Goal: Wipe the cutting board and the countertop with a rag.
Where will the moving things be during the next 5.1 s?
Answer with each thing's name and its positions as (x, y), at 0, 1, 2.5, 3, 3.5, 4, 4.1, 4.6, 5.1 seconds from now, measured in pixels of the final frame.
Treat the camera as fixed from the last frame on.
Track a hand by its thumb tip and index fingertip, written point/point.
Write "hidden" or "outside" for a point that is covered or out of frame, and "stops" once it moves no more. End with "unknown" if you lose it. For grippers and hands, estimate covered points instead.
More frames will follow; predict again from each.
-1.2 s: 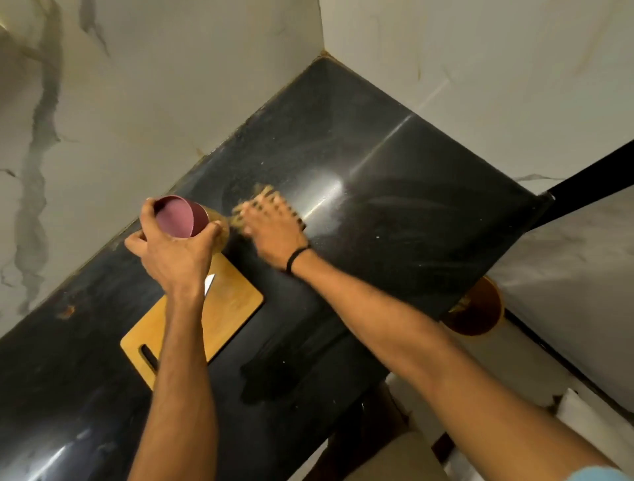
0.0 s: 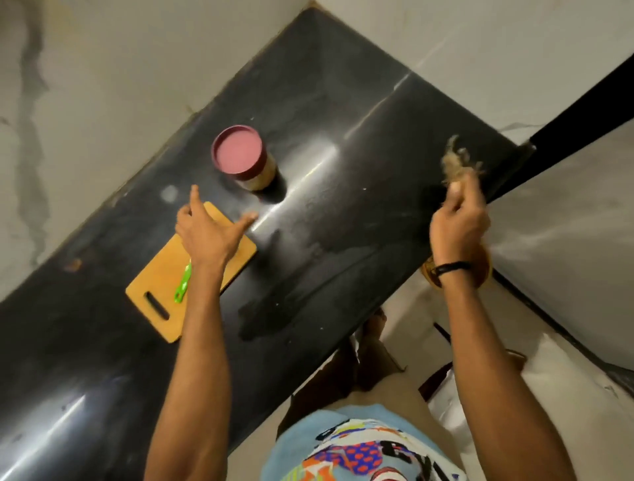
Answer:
striped brown rag: (459, 166) (317, 215) (385, 216) (285, 299) (351, 246) (413, 112) (456, 130) (531, 206) (384, 215)
orange cutting board: (188, 272) (185, 267) (174, 250) stops
green-handled knife: (185, 279) (187, 265) (181, 239) (178, 245) stops
left hand: (255, 210)/(192, 187) (215, 298)/(174, 266) (203, 262)/(164, 250) (241, 249)/(222, 239) (285, 224)/(265, 218) (294, 225)/(273, 216) (303, 225)/(281, 216) (325, 233)/(304, 220) (369, 211)/(372, 201)
right hand: (456, 185)/(459, 170) (301, 238)/(304, 213) (370, 238)/(380, 213) (272, 333)/(260, 306) (339, 285)/(333, 247) (401, 122)/(408, 103) (443, 144)/(452, 123) (565, 193)/(546, 195) (396, 187)/(380, 195)

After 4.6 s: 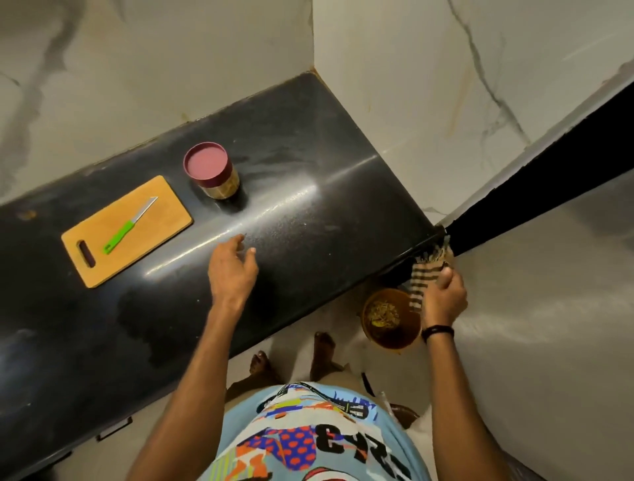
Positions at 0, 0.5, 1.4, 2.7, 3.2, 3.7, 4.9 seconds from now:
striped brown rag: (429, 276) (305, 247) (284, 196) (259, 106) (261, 113) stops
orange cutting board: (128, 230) (128, 230) (128, 230) (128, 230) (128, 228) (204, 260) (241, 253)
green-handled knife: (130, 224) (130, 224) (130, 224) (130, 224) (130, 223) (208, 255) (240, 248)
left hand: (253, 248)/(240, 233) (286, 238)/(292, 232) (260, 201)/(258, 185) (245, 110)/(243, 109) (104, 255)/(84, 267) (178, 296)/(141, 304) (213, 241)/(208, 236)
right hand: (448, 270)/(438, 269) (311, 226)/(302, 229) (283, 189)/(284, 179) (270, 107)/(269, 108) (176, 213)/(177, 206) (256, 256)/(255, 250) (249, 210)/(268, 200)

